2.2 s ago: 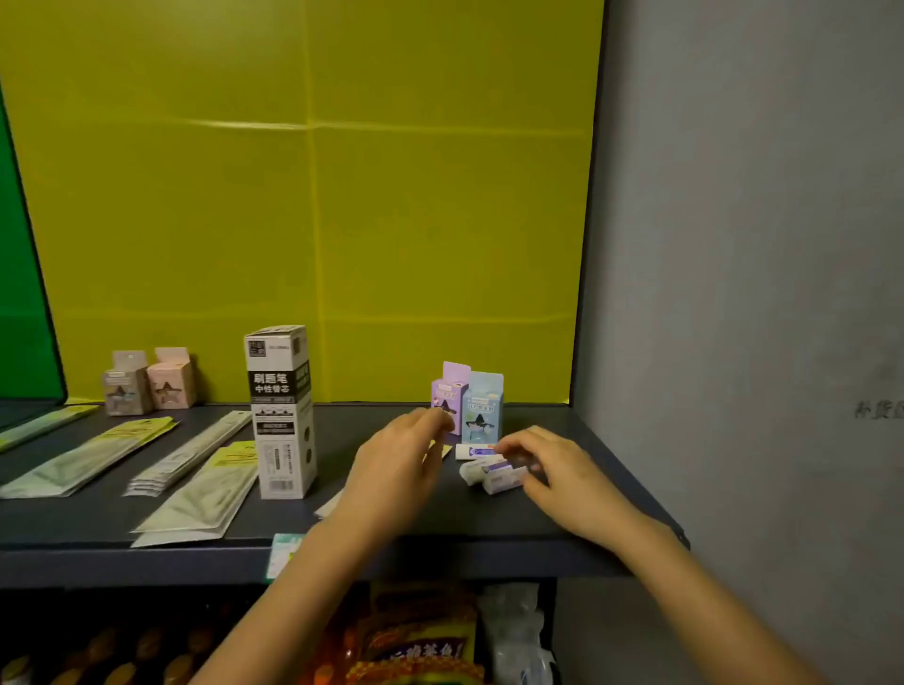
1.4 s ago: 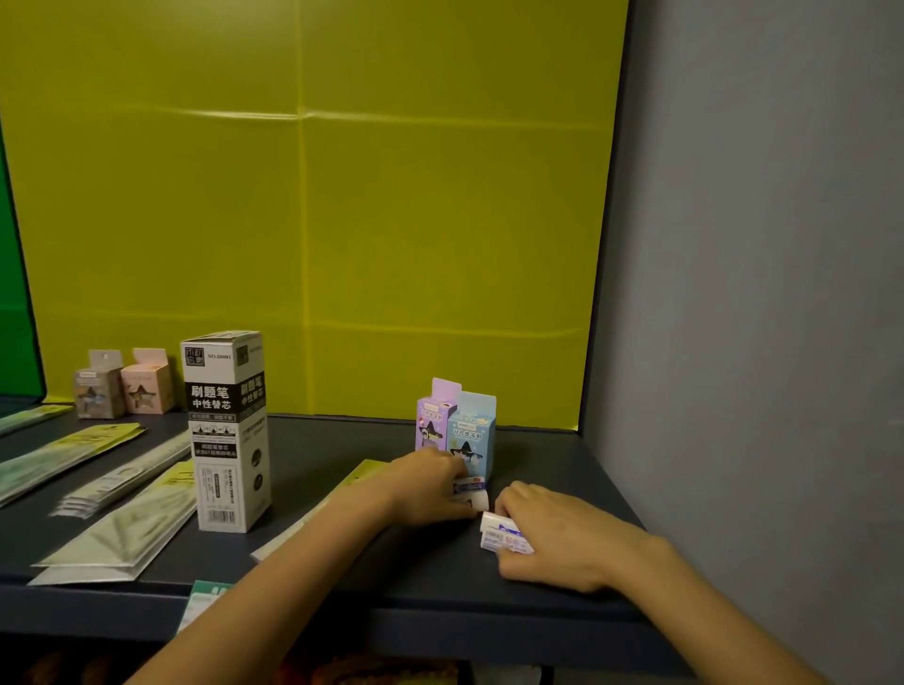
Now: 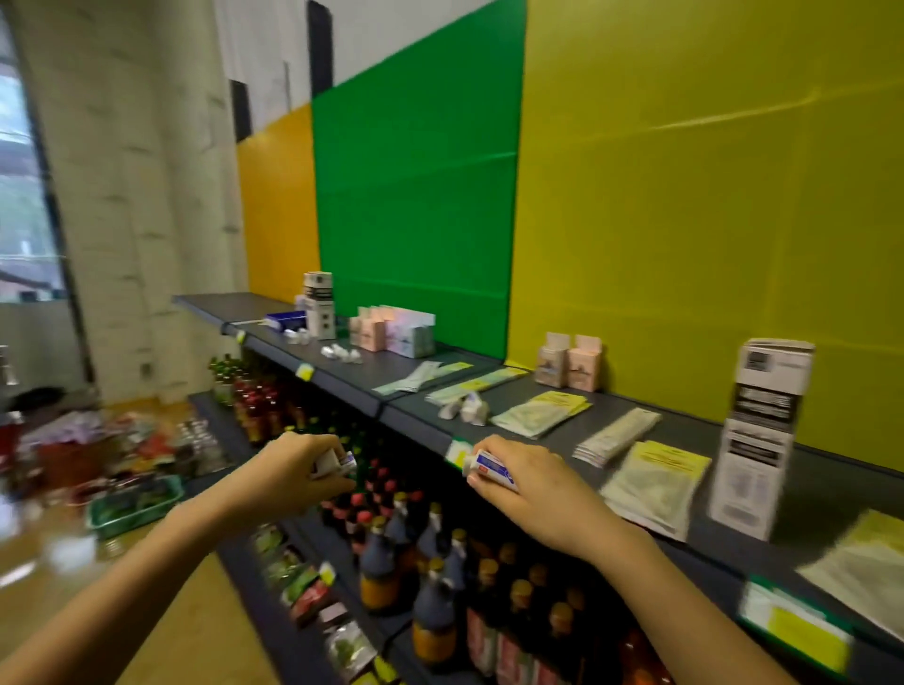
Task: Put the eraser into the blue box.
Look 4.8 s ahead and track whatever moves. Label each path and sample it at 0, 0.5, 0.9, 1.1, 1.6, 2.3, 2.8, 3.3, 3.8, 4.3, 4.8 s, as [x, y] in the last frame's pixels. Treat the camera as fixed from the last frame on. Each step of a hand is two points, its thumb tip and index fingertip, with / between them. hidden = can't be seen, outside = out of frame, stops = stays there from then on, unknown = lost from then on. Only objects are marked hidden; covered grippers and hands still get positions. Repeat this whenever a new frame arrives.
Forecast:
white and blue erasers: [336, 463] [155, 420] [162, 379] [171, 357] [174, 331] [234, 288] [286, 291] [311, 303] [314, 308] [308, 299] [300, 300]
white and blue erasers: [493, 469] [301, 407] [260, 368] [254, 348] [245, 320] [293, 293] [319, 298] [322, 306] [323, 312] [318, 303] [315, 309]
left hand: [358, 482]/[336, 480] [176, 432]/[157, 429] [182, 383]/[173, 385] [188, 357]/[179, 363] [187, 331]/[183, 337] [242, 290]/[239, 297] [289, 298]/[292, 297] [313, 311]/[316, 308] [315, 311]/[319, 312] [313, 304]/[310, 305] [302, 302]/[306, 304]
right hand: [463, 471]/[472, 464] [273, 406]/[283, 406] [242, 365]/[249, 367] [239, 345]/[246, 347] [232, 317]/[242, 324] [285, 294]/[295, 296] [313, 297]/[321, 302] [317, 306]/[324, 308] [316, 312]/[326, 313] [315, 305]/[318, 306] [311, 310]/[317, 308]

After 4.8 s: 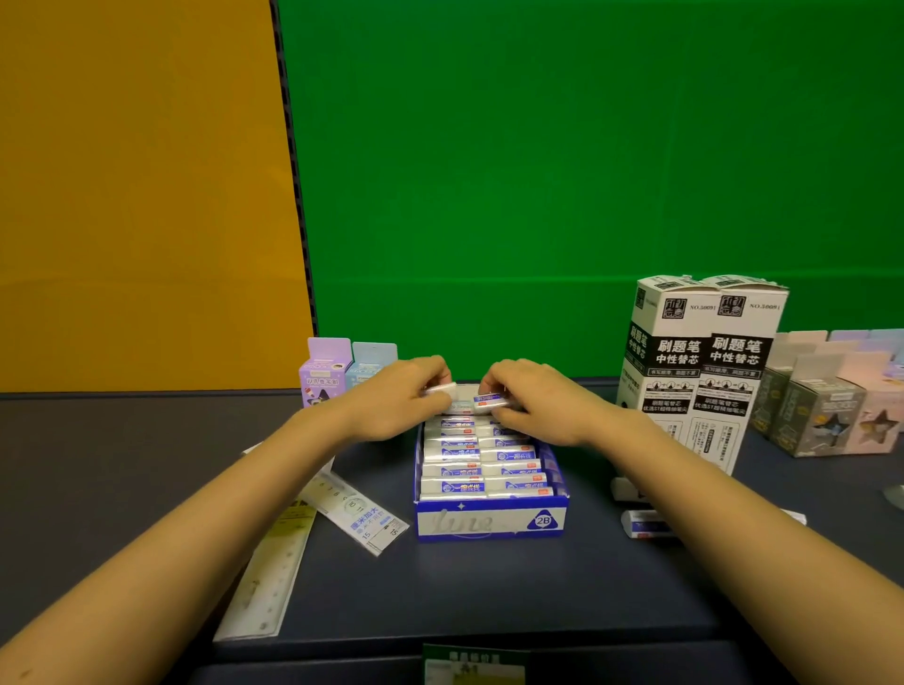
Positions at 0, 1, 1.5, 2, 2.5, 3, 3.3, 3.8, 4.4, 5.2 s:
white and blue erasers: [442, 391] [461, 415] hidden hidden hidden hidden hidden hidden hidden hidden
white and blue erasers: [640, 508] [640, 508] [640, 508] [640, 508] [664, 516] [661, 515] [596, 443] [412, 401] [436, 388] [456, 415]
white and blue erasers: [794, 518] [794, 518] [794, 518] [794, 518] [740, 522] [739, 513] [705, 481] [522, 396] [506, 419] [518, 412]
left hand: [456, 393]/[446, 394] [466, 414]/[463, 398] [499, 401]/[502, 387] [678, 532]/[651, 472] [697, 536]/[651, 507] [687, 542]/[651, 517] [644, 449]/[600, 450] [433, 397]/[427, 407] [465, 411]/[438, 396] [472, 431]/[458, 408]
right hand: [489, 408]/[481, 394] [501, 413]/[491, 413] [546, 407]/[527, 404] [748, 531]/[730, 471] [732, 548]/[744, 524] [725, 533]/[751, 519] [689, 505]/[701, 490] [509, 405]/[510, 399] [495, 428]/[482, 411] [501, 421]/[494, 406]

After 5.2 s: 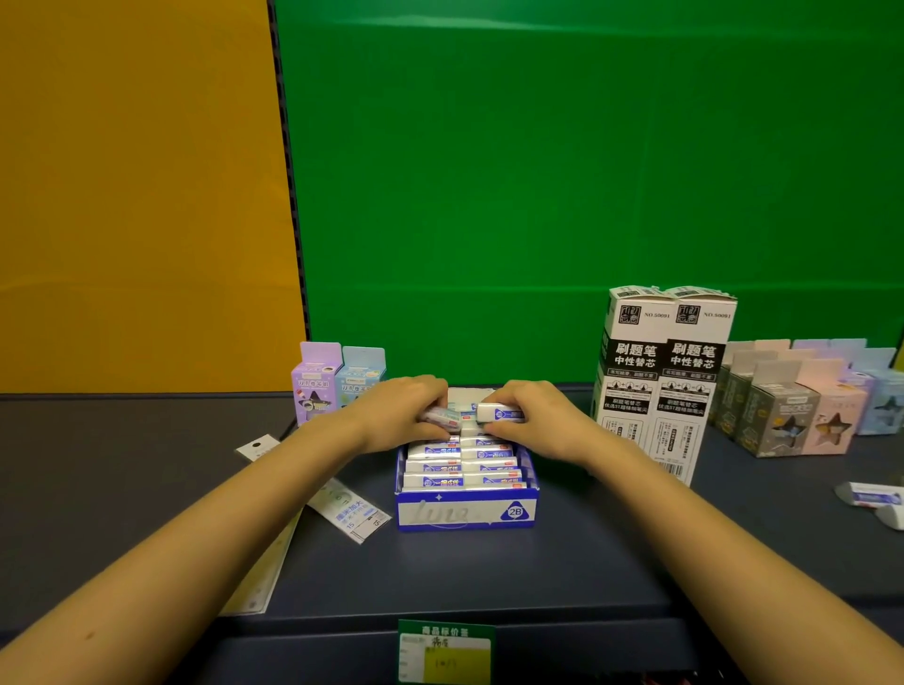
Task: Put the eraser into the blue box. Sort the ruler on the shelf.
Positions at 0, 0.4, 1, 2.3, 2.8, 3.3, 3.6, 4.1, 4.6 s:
white and blue erasers: [439, 415] [434, 405] [435, 422] [430, 416] [440, 436] [441, 440] hidden hidden hidden
white and blue erasers: [497, 412] [497, 411] [491, 409] [479, 434] [479, 436] [479, 437] hidden hidden hidden
ruler in yellow-labelled sleeve: [275, 544] [275, 544] [275, 544] [275, 544] [275, 544] [275, 544] [275, 544] [261, 514] [234, 512]
ruler in white sleeve: [322, 494] [322, 494] [322, 494] [322, 494] [322, 494] [322, 494] [322, 494] [294, 492] [277, 484]
left hand: [453, 430]/[441, 409] [445, 417]/[434, 404] [450, 430]/[430, 420] [433, 412]/[430, 397] [444, 432]/[440, 410] [443, 434]/[435, 430] [379, 397]/[374, 410] [292, 514]/[253, 516] [255, 534]/[233, 511]
right hand: [480, 421]/[475, 407] [480, 422]/[475, 411] [473, 418]/[470, 406] [480, 435]/[473, 423] [485, 436]/[477, 429] [489, 436]/[479, 430] [462, 415]/[449, 412] [308, 498]/[370, 488] [279, 508]/[347, 497]

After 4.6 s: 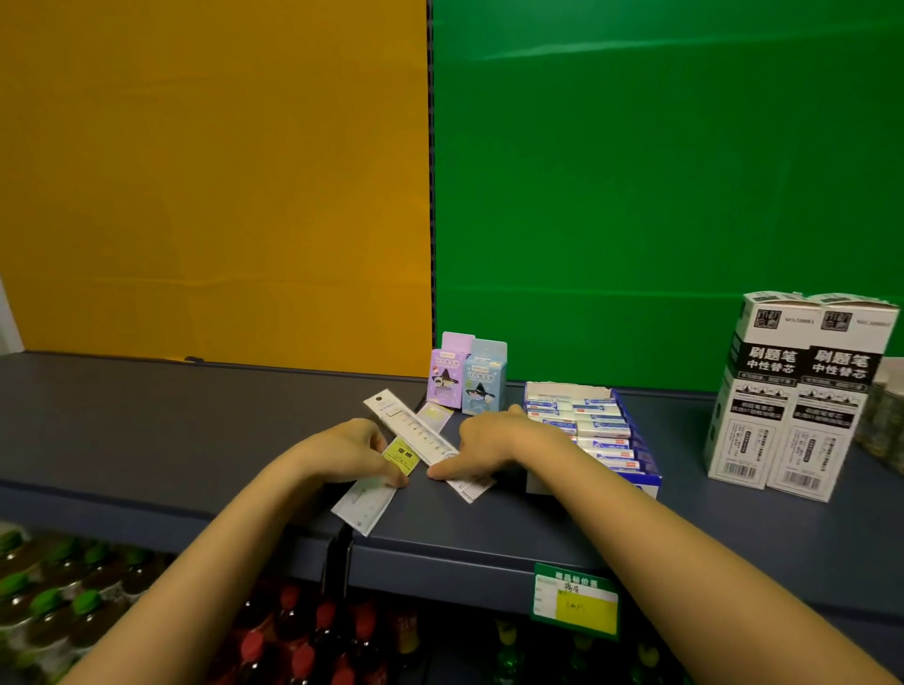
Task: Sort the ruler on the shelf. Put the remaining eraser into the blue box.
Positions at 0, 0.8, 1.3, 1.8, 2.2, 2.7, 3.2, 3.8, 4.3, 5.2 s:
ruler in yellow-labelled sleeve: [397, 460] [390, 386] outside hidden outside outside outside outside outside outside
ruler in white sleeve: [427, 443] [511, 388] outside outside outside outside outside outside outside outside
left hand: [408, 482]/[388, 462] [405, 381]/[407, 389] [753, 506]/[779, 503] outside outside outside outside outside outside outside
right hand: [426, 464]/[480, 463] [507, 397]/[508, 399] outside outside outside outside outside outside outside outside

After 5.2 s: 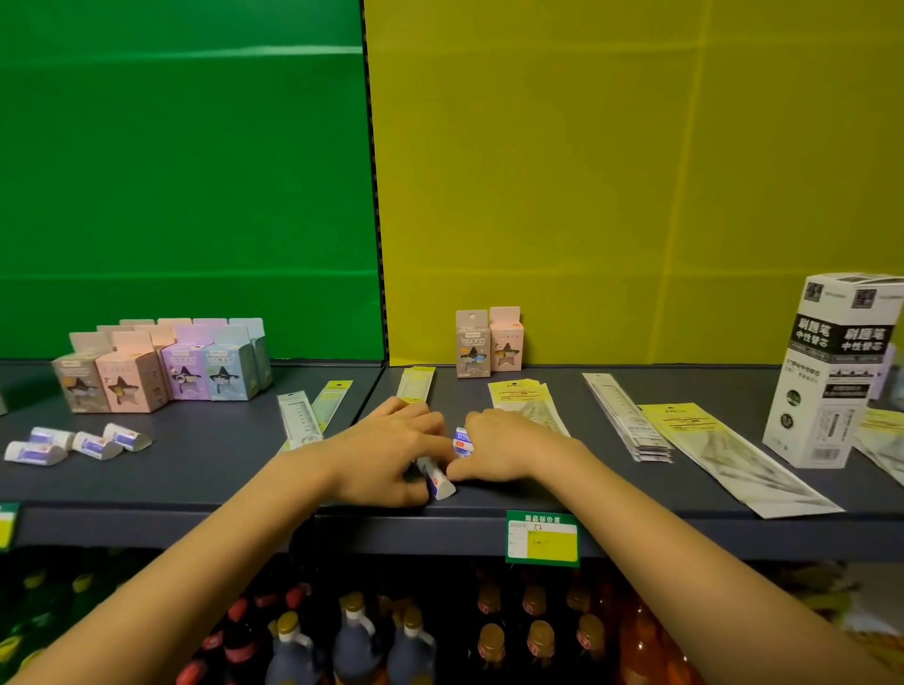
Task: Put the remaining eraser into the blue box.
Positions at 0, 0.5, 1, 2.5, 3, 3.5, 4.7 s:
white and blue eraser: [435, 477] [435, 482] [189, 405] outside outside outside outside
white and blue erasers: [463, 443] [466, 435] [355, 382] outside outside outside outside
left hand: [435, 478]/[454, 456] [434, 482]/[438, 456] [202, 416]/[202, 414] outside outside outside outside
right hand: [441, 466]/[466, 444] [448, 449]/[466, 422] [328, 393]/[332, 387] outside outside outside outside

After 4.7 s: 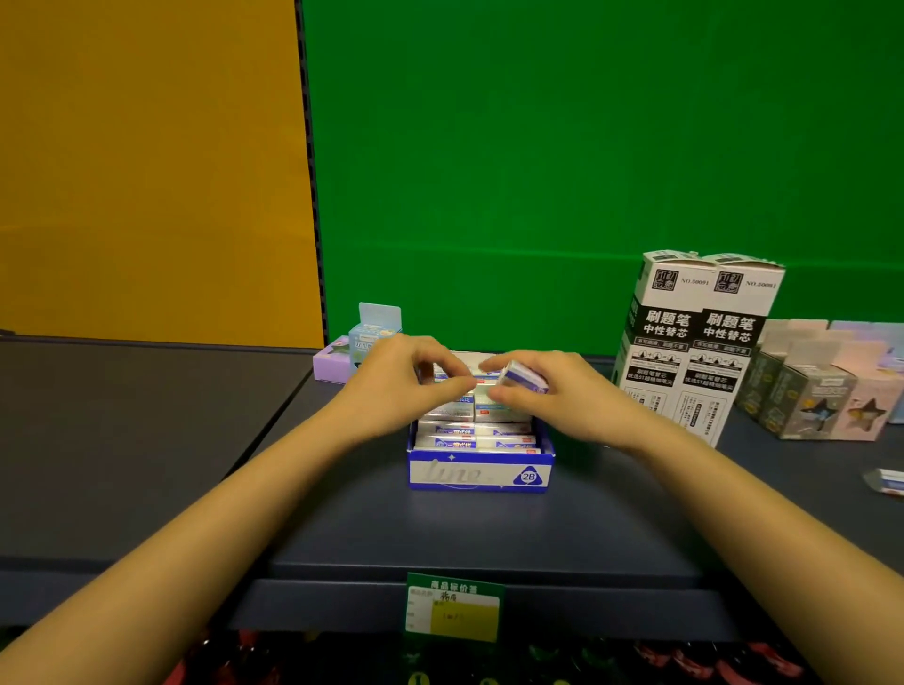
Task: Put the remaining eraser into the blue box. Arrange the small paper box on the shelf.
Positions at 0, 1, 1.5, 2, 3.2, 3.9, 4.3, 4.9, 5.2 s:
white and blue erasers: [520, 377] [499, 359] [510, 370] [506, 409] hidden hidden hidden hidden hidden
small purple paper box: [333, 362] [333, 362] [333, 362] [333, 362] [333, 362] [356, 353] [348, 325] [505, 395] [840, 521]
small light blue paper box: [374, 333] [374, 333] [374, 333] [374, 333] [374, 333] [404, 302] [423, 305] [780, 420] outside
left hand: [474, 379]/[474, 379] [485, 376]/[476, 362] [451, 409]/[436, 398] [455, 420]/[452, 403] [359, 342]/[348, 340] [373, 353]/[341, 363] [360, 341]/[326, 323] [510, 365]/[509, 372] outside/[815, 479]
right hand: [485, 387]/[477, 366] [477, 389]/[468, 386] [487, 374]/[503, 378] [491, 428]/[480, 386] [435, 361]/[441, 332] [400, 306]/[422, 280] [418, 303]/[438, 285] [803, 398]/[790, 386] outside

